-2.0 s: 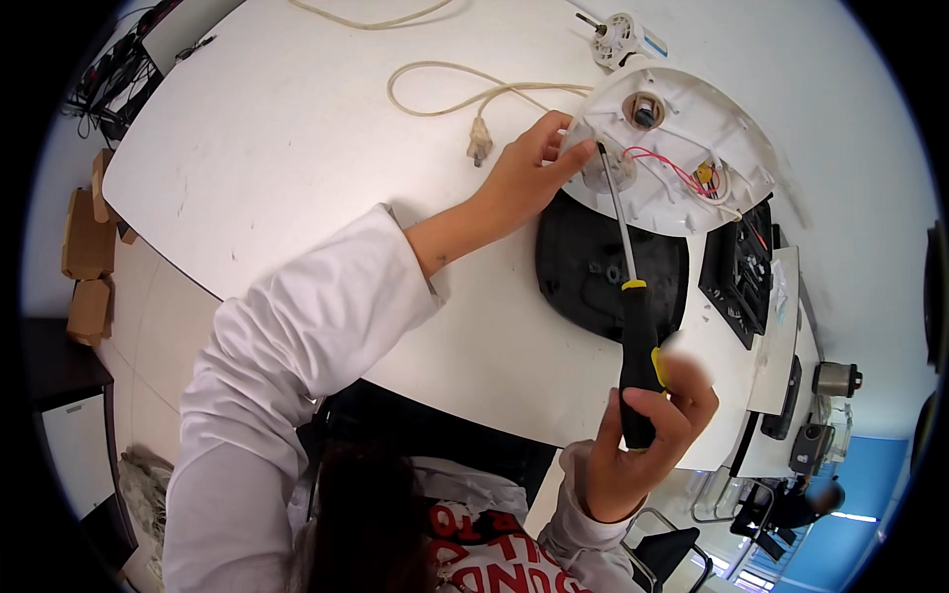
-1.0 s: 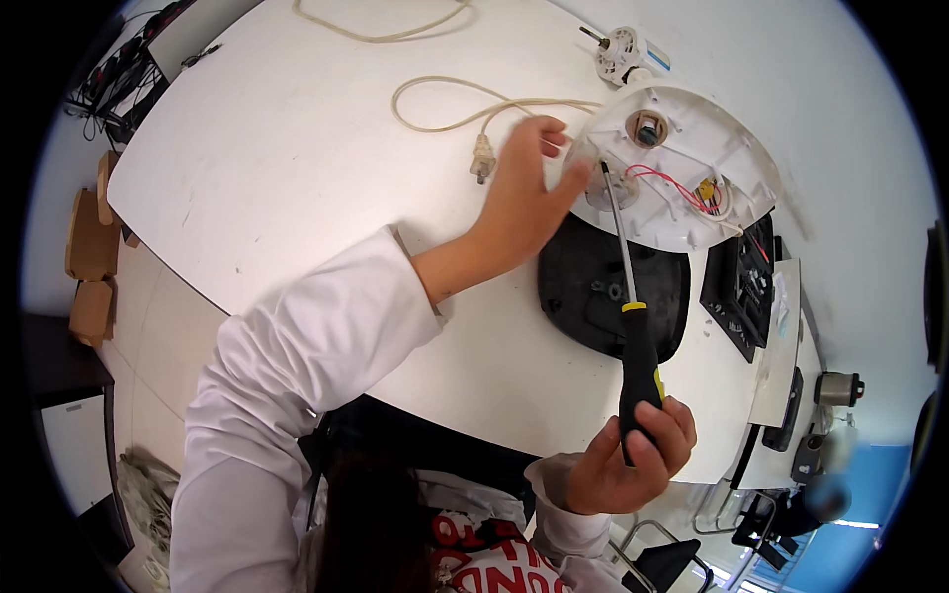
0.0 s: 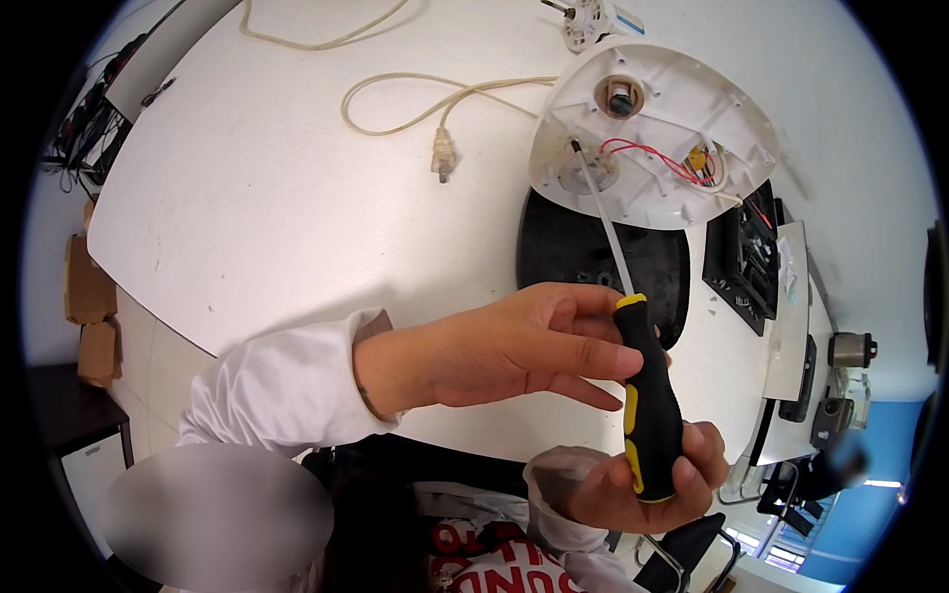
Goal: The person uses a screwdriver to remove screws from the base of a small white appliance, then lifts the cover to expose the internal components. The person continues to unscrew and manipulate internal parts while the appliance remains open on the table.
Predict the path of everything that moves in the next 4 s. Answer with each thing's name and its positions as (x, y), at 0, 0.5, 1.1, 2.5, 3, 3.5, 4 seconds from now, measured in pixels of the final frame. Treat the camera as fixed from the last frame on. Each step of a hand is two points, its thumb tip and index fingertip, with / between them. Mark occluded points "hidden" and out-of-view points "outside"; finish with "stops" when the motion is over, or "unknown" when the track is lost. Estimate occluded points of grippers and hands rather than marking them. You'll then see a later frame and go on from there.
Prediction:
black and yellow screwdriver: (633, 314) (627, 318) (625, 316) (629, 319) (586, 306) (593, 316) (592, 308)
left hand: (636, 360)/(656, 333) (629, 351)/(650, 328) (631, 360)/(650, 319) (636, 354)/(659, 314) (593, 334)/(613, 302) (568, 317)/(574, 255) (559, 321)/(569, 294)
right hand: (577, 462)/(664, 463) (570, 449)/(697, 442) (564, 449)/(645, 465) (596, 486)/(688, 495) (544, 447)/(543, 454) (561, 450)/(636, 434) (549, 449)/(604, 426)

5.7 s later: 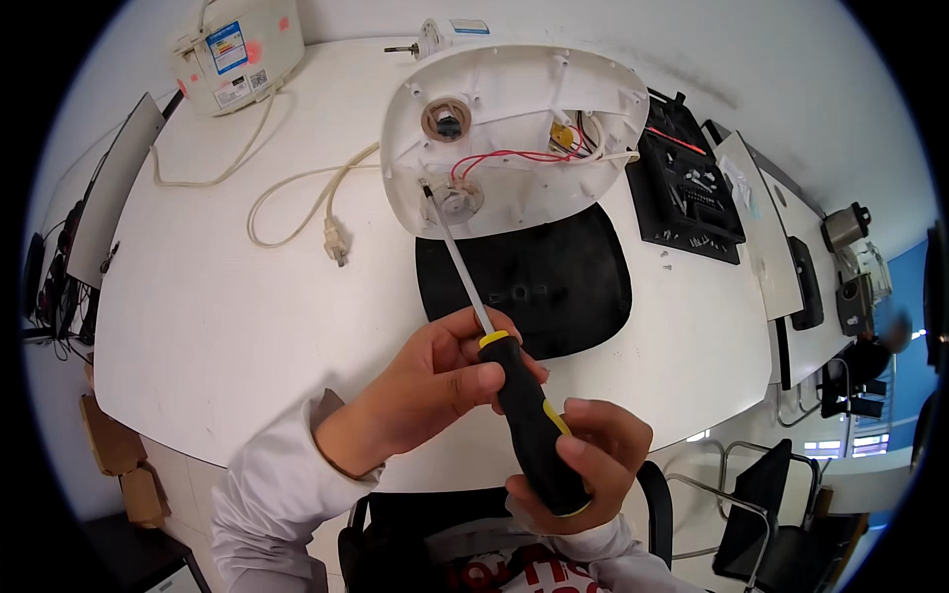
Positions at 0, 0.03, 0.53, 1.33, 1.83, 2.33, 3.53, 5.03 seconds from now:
black and yellow screwdriver: (498, 348) (500, 350) (512, 343) (502, 350) (503, 350) (490, 359) (482, 397) (745, 462)
left hand: (493, 377)/(512, 337) (492, 377)/(511, 336) (495, 344)/(553, 315) (402, 207)/(428, 200) (423, 224)/(428, 178) (425, 240)/(431, 181) (418, 193)/(419, 186) (606, 166)/(611, 162)
right hand: (496, 468)/(557, 440) (495, 466)/(565, 433) (497, 480)/(558, 458) (504, 466)/(536, 464) (499, 462)/(524, 457) (482, 465)/(497, 462) (490, 464)/(480, 468) (735, 503)/(739, 489)

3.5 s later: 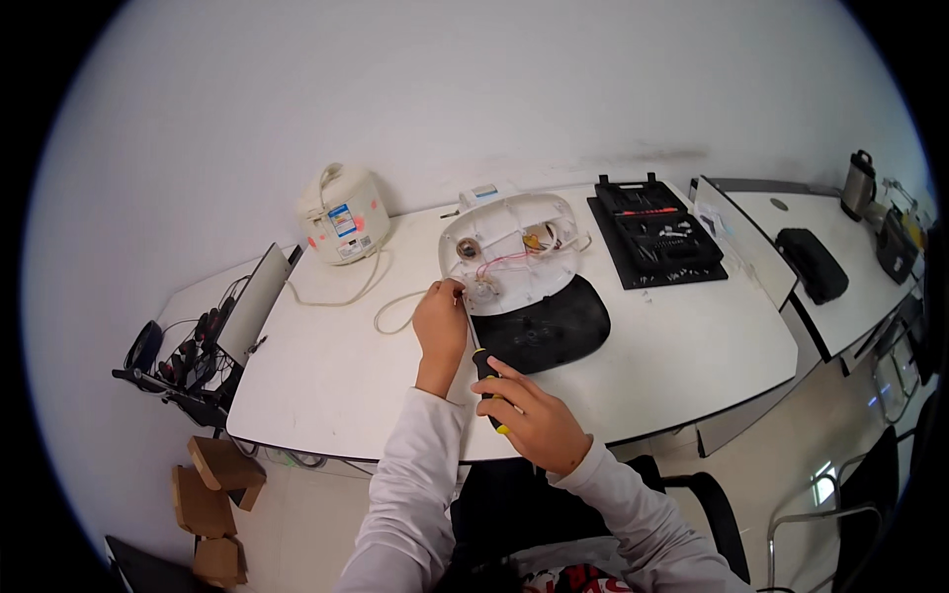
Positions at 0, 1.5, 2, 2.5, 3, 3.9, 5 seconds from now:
black and yellow screwdriver: (483, 363) (781, 431) (773, 427) (745, 407) (699, 395) (642, 372) (627, 368)
small silver screw: (460, 292) hidden (626, 299) (635, 299) (643, 299) stops
left hand: (460, 294)/(460, 289) (555, 249)/(559, 246) (618, 299)/(618, 293) (638, 305)/(637, 301) (577, 446)/(594, 425) (457, 431)/(459, 427) (457, 433)/(456, 428)
right hand: (500, 416)/(488, 408) (787, 476)/(791, 463) (784, 470)/(788, 460) (763, 445)/(768, 436) (735, 433)/(738, 420) (685, 394)/(688, 382) (667, 384)/(674, 370)

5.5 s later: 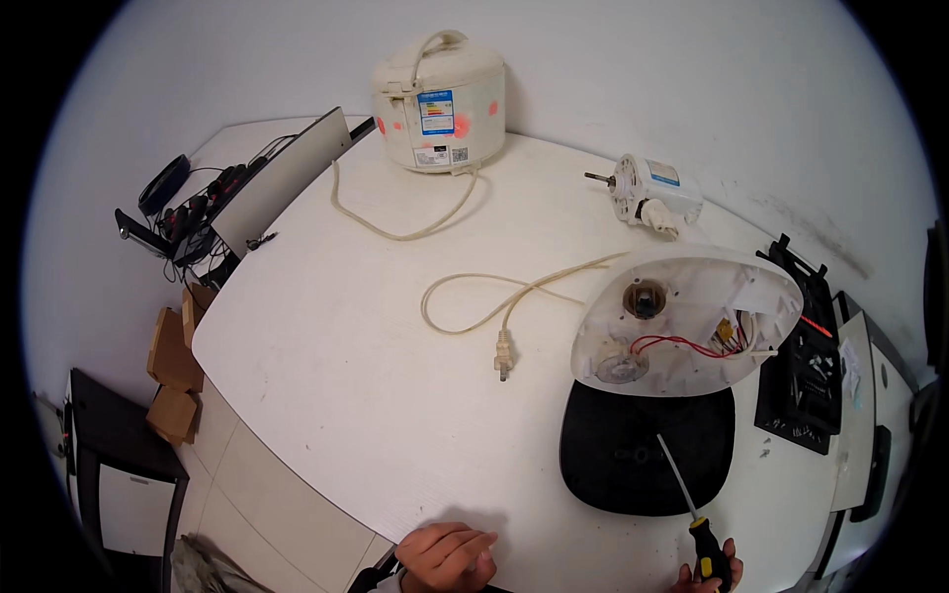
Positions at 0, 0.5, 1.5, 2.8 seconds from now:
left hand: (480, 545)/(489, 537) (479, 546)/(485, 537) (460, 549)/(470, 540) (474, 529)/(488, 520)

